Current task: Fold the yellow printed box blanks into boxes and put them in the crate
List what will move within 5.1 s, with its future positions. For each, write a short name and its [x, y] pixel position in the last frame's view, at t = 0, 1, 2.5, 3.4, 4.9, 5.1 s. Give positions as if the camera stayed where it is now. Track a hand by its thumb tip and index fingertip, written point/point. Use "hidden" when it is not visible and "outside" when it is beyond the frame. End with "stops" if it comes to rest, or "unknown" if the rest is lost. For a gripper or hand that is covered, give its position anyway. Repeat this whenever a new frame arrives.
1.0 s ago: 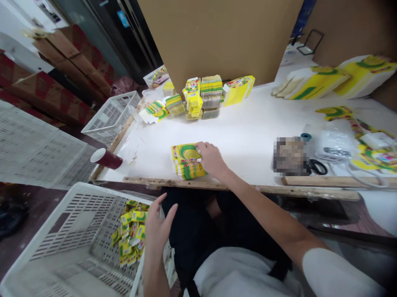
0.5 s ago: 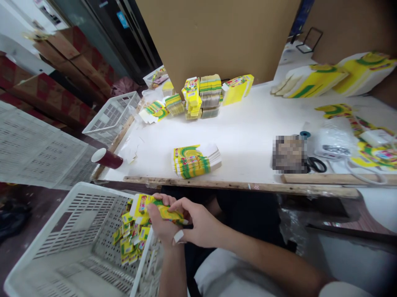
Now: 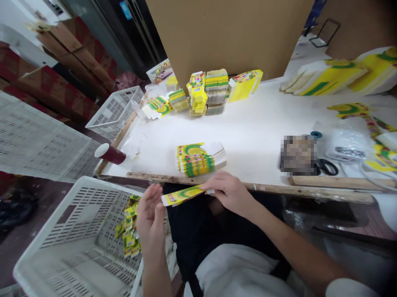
yellow printed box blank: [184, 196] [201, 203] hidden hidden hidden hidden
yellow printed box blank: hidden hidden [178, 179] [188, 201] [194, 199] [194, 198]
left hand: [166, 201]/[158, 187] [204, 209]/[190, 187] [184, 205]/[175, 187] [189, 216]/[163, 184] [197, 207]/[188, 193] [199, 205]/[191, 192]
right hand: [207, 190]/[198, 193] [206, 199]/[190, 186] [197, 185]/[192, 167] [206, 194]/[199, 201] [209, 200]/[195, 197] [208, 199]/[202, 206]

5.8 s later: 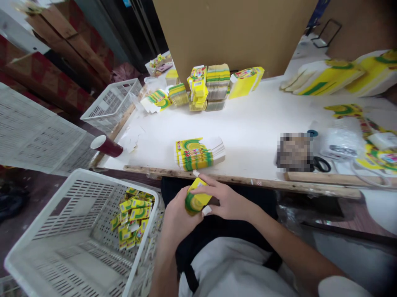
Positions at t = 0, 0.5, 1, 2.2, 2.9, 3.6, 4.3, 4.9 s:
yellow printed box blank: hidden hidden hidden [167, 198] [182, 190] [201, 196] stops
left hand: [202, 208]/[197, 190] [200, 209]/[200, 189] [204, 210]/[200, 190] [158, 196]/[170, 183] [168, 193]/[165, 185] [208, 203]/[195, 180] [205, 204]/[190, 183] [201, 206]/[197, 186]
right hand: [206, 205]/[194, 192] [213, 200]/[198, 196] [205, 206]/[193, 182] [188, 203]/[184, 184] [201, 193]/[196, 194] [199, 192]/[189, 177] [204, 198]/[187, 196] [212, 199]/[196, 202]

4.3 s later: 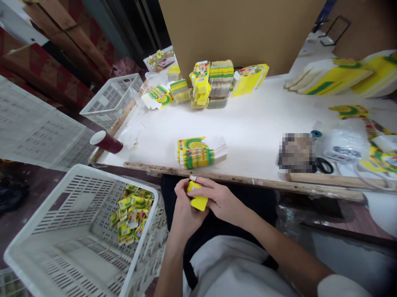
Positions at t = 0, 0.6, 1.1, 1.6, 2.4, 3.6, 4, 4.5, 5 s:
yellow printed box blank: [198, 196] [200, 195] [193, 193] [173, 209] [126, 247] stops
yellow printed box blank: hidden hidden hidden [194, 145] [194, 146] [179, 196] [173, 195] stops
right hand: [204, 197]/[187, 195] [212, 198]/[196, 201] [202, 200]/[191, 175] [206, 163]/[199, 154] [207, 147]/[200, 143] [192, 201]/[193, 190] [190, 207]/[193, 190] [188, 213]/[190, 195] [195, 211]/[192, 188]

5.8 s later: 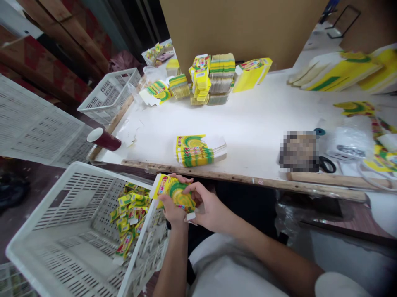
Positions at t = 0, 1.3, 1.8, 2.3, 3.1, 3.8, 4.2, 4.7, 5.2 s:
yellow printed box blank: [174, 193] [196, 191] [200, 193] [203, 196] [200, 191] [127, 195] hidden hidden hidden
yellow printed box blank: hidden hidden hidden hidden hidden [192, 142] [192, 142] [164, 193] [183, 191]
left hand: [158, 193]/[174, 179] [204, 202]/[196, 180] [209, 203]/[194, 180] [207, 206]/[201, 187] [204, 202]/[198, 182] [145, 198]/[117, 191] [170, 191]/[162, 180] [150, 190]/[167, 180] [188, 190]/[180, 184]
right hand: [188, 219]/[186, 194] [204, 192]/[192, 189] [207, 183]/[187, 177] [200, 196]/[193, 173] [210, 199]/[199, 191] [205, 161]/[198, 147] [209, 146]/[200, 141] [185, 204]/[183, 188] [192, 205]/[189, 192]

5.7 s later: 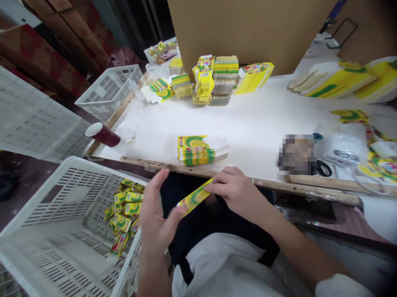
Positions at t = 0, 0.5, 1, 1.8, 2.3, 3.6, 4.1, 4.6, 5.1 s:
yellow printed box blank: [196, 196] [199, 182] [207, 193] [199, 189] [197, 189] hidden hidden hidden hidden
yellow printed box blank: hidden hidden hidden hidden hidden [181, 158] [164, 200] [176, 197] [169, 195]
left hand: [186, 201]/[164, 171] [208, 195]/[193, 177] [214, 202]/[201, 180] [203, 197]/[195, 180] [203, 196]/[194, 178] [188, 187]/[180, 173] [153, 200]/[172, 176] [182, 189]/[182, 176] [165, 188]/[171, 181]
right hand: [216, 186]/[205, 190] [208, 178]/[201, 161] [204, 187]/[192, 173] [213, 190]/[198, 185] [207, 189]/[197, 179] [200, 165]/[196, 152] [185, 212]/[187, 196] [188, 211]/[194, 192] [188, 216]/[185, 194]

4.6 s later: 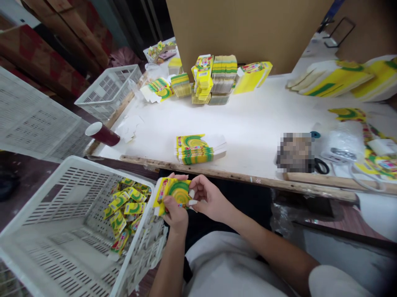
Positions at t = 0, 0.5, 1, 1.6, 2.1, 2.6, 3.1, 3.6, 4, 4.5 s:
yellow printed box blank: [174, 195] [167, 192] [173, 193] [193, 181] [199, 184] [198, 189] stops
left hand: [180, 186]/[181, 174] [163, 185]/[169, 178] [162, 198]/[170, 181] [175, 184]/[161, 170] [206, 193]/[195, 175] [207, 196]/[192, 171] [208, 196]/[193, 173] stops
right hand: [187, 208]/[192, 190] [186, 213]/[183, 192] [186, 212]/[182, 197] [214, 177]/[205, 180] [209, 175]/[205, 153] [192, 181]/[183, 166] [198, 174]/[187, 169] [201, 177]/[196, 181] [199, 178]/[188, 176] [200, 180]/[189, 166]

